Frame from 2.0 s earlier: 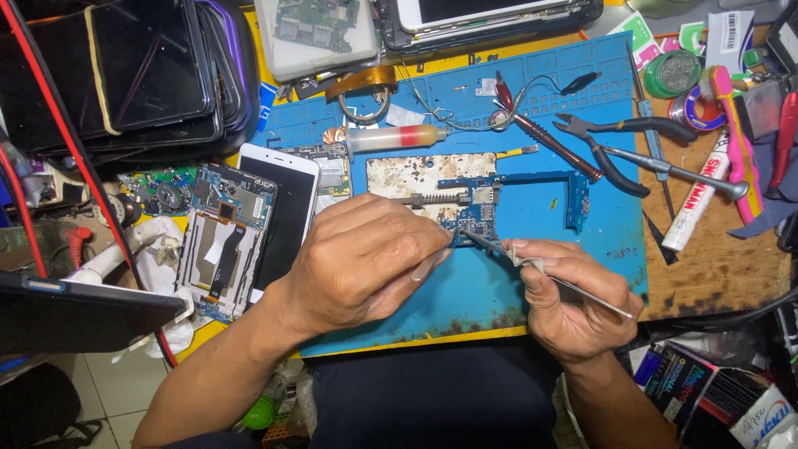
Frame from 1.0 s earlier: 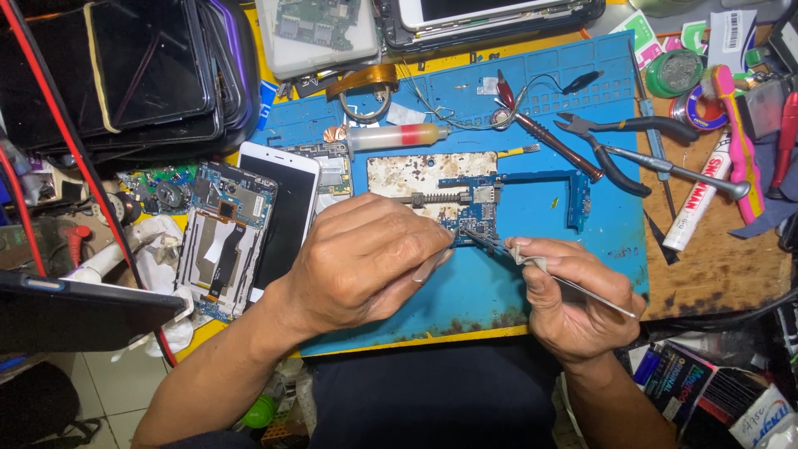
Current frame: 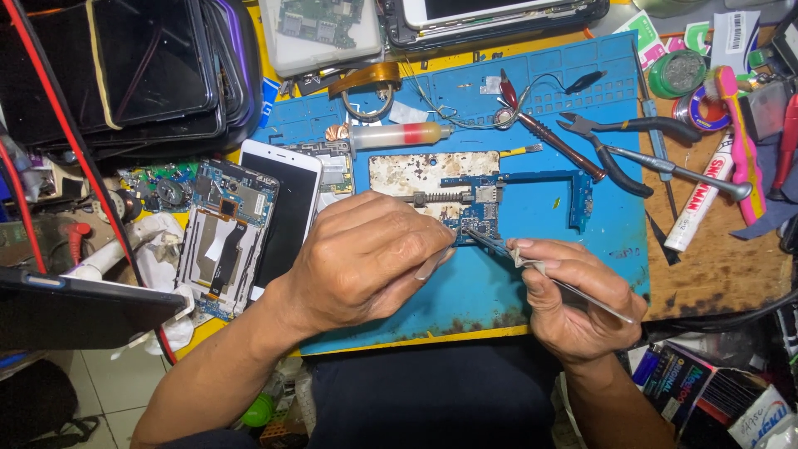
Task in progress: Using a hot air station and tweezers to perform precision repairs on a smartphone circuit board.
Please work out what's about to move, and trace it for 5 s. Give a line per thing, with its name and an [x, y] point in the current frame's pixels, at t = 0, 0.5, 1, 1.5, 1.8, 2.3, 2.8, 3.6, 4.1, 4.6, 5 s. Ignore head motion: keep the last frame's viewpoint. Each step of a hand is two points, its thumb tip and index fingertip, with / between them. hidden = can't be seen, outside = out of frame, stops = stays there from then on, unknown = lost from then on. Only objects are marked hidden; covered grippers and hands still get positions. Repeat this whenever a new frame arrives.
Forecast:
metal tweezers: [547, 276] [553, 280] [595, 272] [602, 276] [555, 276] [547, 274] [546, 278] [548, 274] [553, 270] [546, 276] [536, 288]
small white scrap of tissue: [525, 261] [528, 263] [573, 255] [580, 256] [530, 262] [524, 259] [523, 263] [523, 261] [527, 259] [522, 262] [513, 272]
right hand: [529, 279]/[551, 264] [535, 281]/[556, 268] [577, 264]/[600, 264] [582, 267]/[606, 265] [536, 274]/[558, 266] [529, 274]/[548, 262] [528, 282]/[548, 267] [528, 276]/[550, 265] [533, 272]/[552, 262] [528, 279]/[549, 265] [515, 294]/[536, 278]

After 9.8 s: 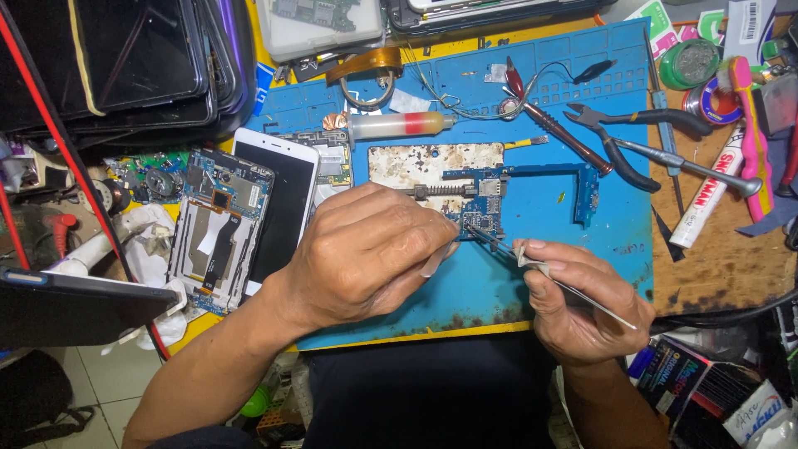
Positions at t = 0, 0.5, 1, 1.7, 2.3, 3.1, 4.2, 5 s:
metal tweezers: [551, 277] [553, 276] [553, 276] [554, 276] [570, 273] [564, 264] [560, 269] [587, 233]
small white scrap of tissue: [529, 261] [529, 260] [529, 260] [530, 259] [547, 261] [544, 250] [544, 254] [559, 220]
right hand: [532, 281]/[553, 266] [532, 280]/[554, 267] [532, 281]/[554, 267] [533, 280]/[555, 267] [552, 268]/[578, 266] [551, 257]/[579, 258] [546, 263]/[577, 262] [559, 239]/[609, 225]

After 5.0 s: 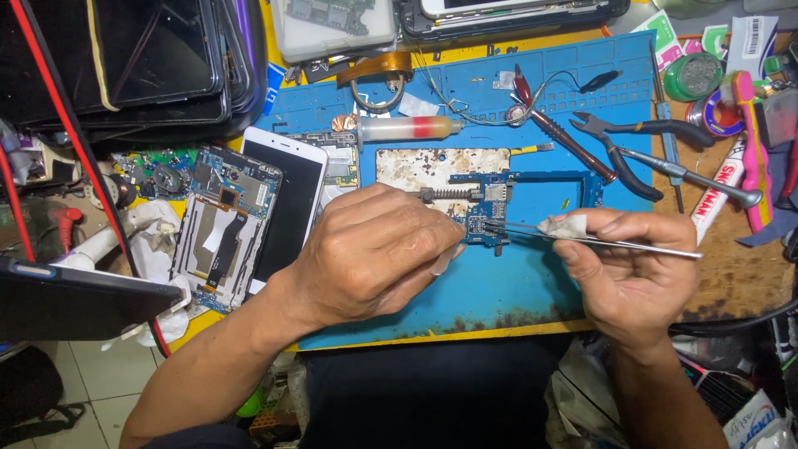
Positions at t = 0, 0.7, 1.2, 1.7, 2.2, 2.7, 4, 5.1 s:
metal tweezers: [591, 241] [578, 240] [576, 242] [577, 243] [576, 245] [576, 248] stops
small white scrap of tissue: [564, 227] [547, 227] [547, 229] [546, 230] [546, 232] stops
right hand: [563, 245]/[612, 233] [549, 245]/[593, 231] [549, 245]/[594, 233] [550, 248]/[591, 235] [548, 249]/[591, 236] [548, 252]/[589, 240] [552, 254]/[590, 245] [547, 254]/[583, 245]

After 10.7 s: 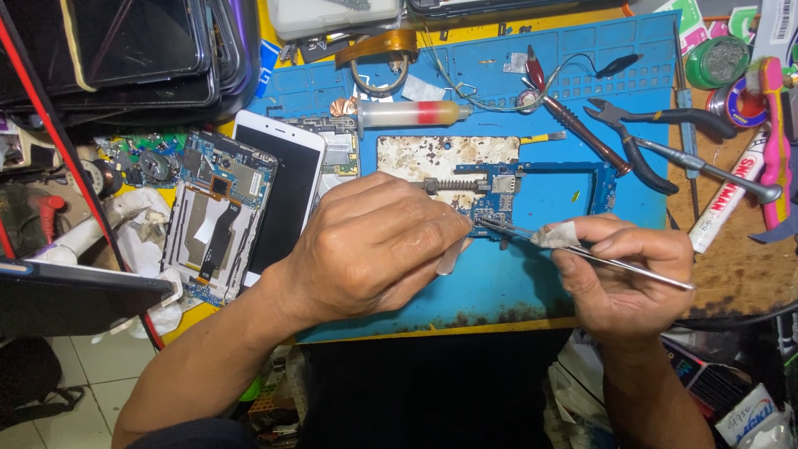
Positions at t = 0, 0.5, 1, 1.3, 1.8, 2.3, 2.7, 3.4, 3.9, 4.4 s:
metal tweezers: [586, 254] [581, 257] [580, 258] [582, 258] [603, 256] [635, 267] [632, 255] [632, 253] [626, 261] [593, 251]
small white scrap of tissue: [556, 236] [549, 238] [549, 238] [551, 240] [570, 237] [612, 245] [604, 236] [548, 201] stops
right hand: [560, 253]/[598, 245] [555, 256]/[590, 255] [554, 256]/[590, 258] [557, 257]/[592, 258] [576, 247]/[625, 250] [606, 257]/[659, 264] [604, 252]/[653, 252] [605, 250]/[654, 252] [595, 256]/[646, 258] [567, 250]/[607, 247]

